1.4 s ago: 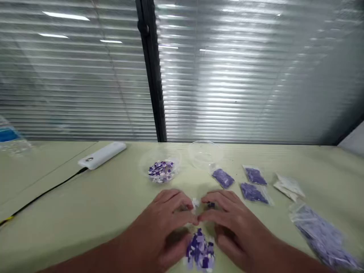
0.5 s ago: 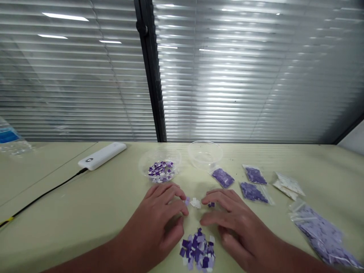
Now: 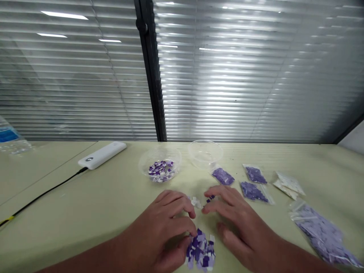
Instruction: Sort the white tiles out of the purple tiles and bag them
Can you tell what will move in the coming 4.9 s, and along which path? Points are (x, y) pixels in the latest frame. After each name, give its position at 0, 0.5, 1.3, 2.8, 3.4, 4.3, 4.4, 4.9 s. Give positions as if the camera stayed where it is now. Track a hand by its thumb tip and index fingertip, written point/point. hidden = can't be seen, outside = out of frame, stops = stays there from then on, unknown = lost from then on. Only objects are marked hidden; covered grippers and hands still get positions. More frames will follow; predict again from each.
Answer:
left hand: (186, 237)/(197, 244) (184, 244)/(200, 255) (185, 233)/(197, 241) (178, 230)/(191, 237) (177, 224)/(193, 225) (182, 230)/(195, 239) (183, 232)/(195, 239) (183, 235)/(197, 242)
right hand: (225, 230)/(205, 221) (226, 239)/(200, 234) (226, 238)/(203, 237) (227, 240)/(197, 229) (229, 234)/(200, 220) (223, 232)/(203, 236) (225, 233)/(202, 232) (225, 219)/(209, 222)

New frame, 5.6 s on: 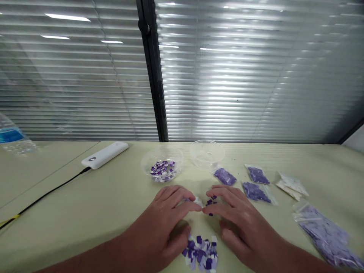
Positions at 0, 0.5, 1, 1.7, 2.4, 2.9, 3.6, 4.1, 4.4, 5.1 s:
dark purple tile: hidden hidden (199, 242) (200, 218) (201, 220) (209, 214) (216, 214) (216, 214) (216, 214) hidden
left hand: (184, 225)/(205, 213) (183, 221)/(201, 213) (188, 241)/(201, 248) (188, 224)/(198, 226) (187, 225)/(200, 227) (187, 228)/(201, 228) (178, 219)/(196, 213) (179, 223)/(194, 220) (182, 220)/(188, 235) (179, 217)/(192, 232)
right hand: (229, 227)/(206, 218) (228, 230)/(209, 227) (224, 224)/(211, 234) (228, 231)/(206, 226) (229, 233)/(203, 228) (227, 221)/(212, 220) unknown

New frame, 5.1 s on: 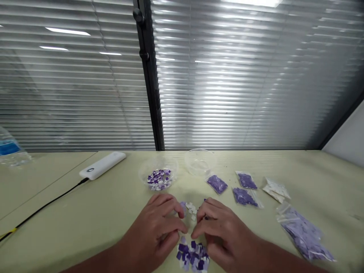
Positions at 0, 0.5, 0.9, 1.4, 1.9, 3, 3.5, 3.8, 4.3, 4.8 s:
left hand: (174, 222)/(186, 235) (172, 221)/(187, 217) (172, 220)/(184, 218) (175, 219)/(184, 218) (177, 237)/(189, 241) (178, 240)/(194, 246) (176, 234)/(187, 241) (177, 238)/(195, 244) (176, 226)/(187, 233) (173, 224)/(186, 231)
right hand: (215, 242)/(194, 241) (215, 236)/(198, 240) (213, 233)/(189, 222) (212, 227)/(195, 221) (215, 231)/(200, 234) (214, 233)/(200, 238) (215, 235)/(195, 233) (213, 233)/(196, 235) (213, 233)/(197, 238) (215, 233)/(194, 229)

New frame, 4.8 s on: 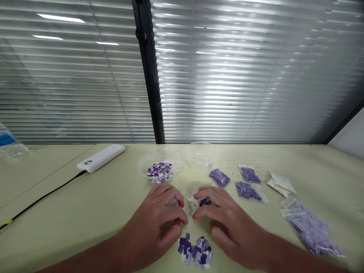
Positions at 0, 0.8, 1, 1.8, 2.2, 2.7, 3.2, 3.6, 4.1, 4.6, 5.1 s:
dark purple tile: hidden hidden hidden (186, 232) (188, 227) (196, 222) hidden hidden hidden hidden hidden
left hand: (174, 218)/(187, 225) (176, 229)/(191, 239) (175, 223)/(193, 227) (178, 223)/(187, 221) (176, 222)/(187, 218) (175, 216)/(186, 216) (182, 207)/(183, 210) (175, 234)/(187, 242) (178, 223)/(191, 234) (172, 218)/(184, 220) (177, 228)/(188, 233)
right hand: (217, 228)/(196, 224) (218, 225)/(197, 224) (218, 227)/(198, 226) (218, 241)/(189, 240) (216, 238)/(191, 235) (217, 225)/(199, 226) (218, 227)/(195, 220) (218, 225)/(199, 225) (220, 232)/(199, 234) (221, 243)/(194, 244) (218, 239)/(194, 242)

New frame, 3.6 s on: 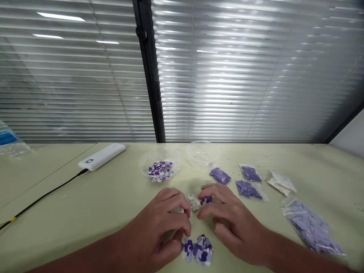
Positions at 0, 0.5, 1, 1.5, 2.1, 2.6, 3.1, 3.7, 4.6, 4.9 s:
dark purple tile: hidden (192, 237) (192, 237) (192, 237) (196, 230) (199, 225) hidden hidden hidden hidden
left hand: (176, 232)/(188, 239) (179, 221)/(191, 232) (173, 216)/(185, 218) (178, 226)/(189, 230) (176, 237)/(192, 244) (179, 235)/(197, 242) (174, 215)/(184, 218) (178, 227)/(188, 230) (179, 225)/(187, 218) (181, 233)/(190, 220)
right hand: (219, 223)/(199, 223) (220, 230)/(200, 231) (221, 241)/(195, 241) (219, 237)/(195, 240) (217, 231)/(198, 238) (214, 221)/(203, 231) (218, 205)/(211, 218) (219, 203)/(205, 203) (217, 234)/(189, 228) (218, 223)/(196, 220)

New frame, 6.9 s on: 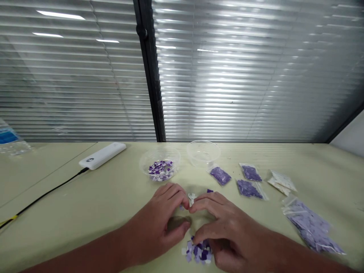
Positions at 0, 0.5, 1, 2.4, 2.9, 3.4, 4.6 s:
left hand: (180, 224)/(188, 214) (173, 230)/(185, 221) (179, 220)/(183, 217) (183, 230)/(191, 235) (184, 229)/(194, 234) (184, 230)/(193, 234) (174, 219)/(180, 220)
right hand: (221, 247)/(194, 249) (219, 239)/(186, 237) (216, 238)/(187, 236) (213, 223)/(198, 229) (214, 214)/(205, 224) (215, 222)/(201, 228) (220, 202)/(208, 208)

